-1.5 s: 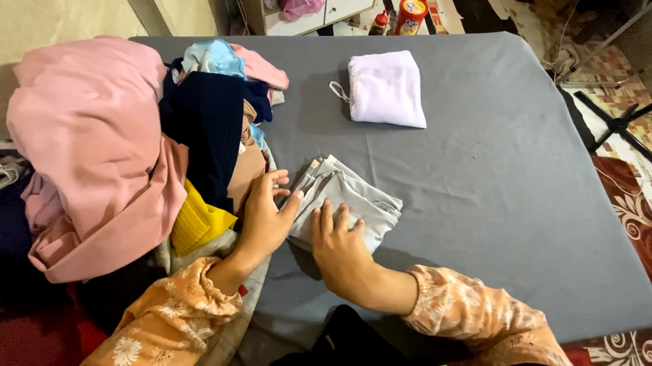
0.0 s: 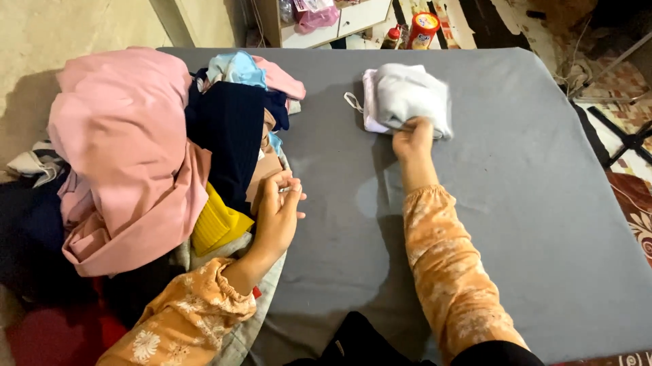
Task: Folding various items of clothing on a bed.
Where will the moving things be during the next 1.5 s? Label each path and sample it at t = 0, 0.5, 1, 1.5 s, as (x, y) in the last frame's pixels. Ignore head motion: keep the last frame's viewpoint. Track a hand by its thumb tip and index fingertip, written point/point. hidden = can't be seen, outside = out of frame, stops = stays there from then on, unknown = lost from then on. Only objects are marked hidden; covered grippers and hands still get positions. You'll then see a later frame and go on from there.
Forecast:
folded light gray garment: (411, 98) (411, 75) (406, 93) (402, 95)
right hand: (421, 116)/(423, 115) (418, 86)/(415, 83) (400, 102)/(401, 99) (429, 79)/(472, 76)

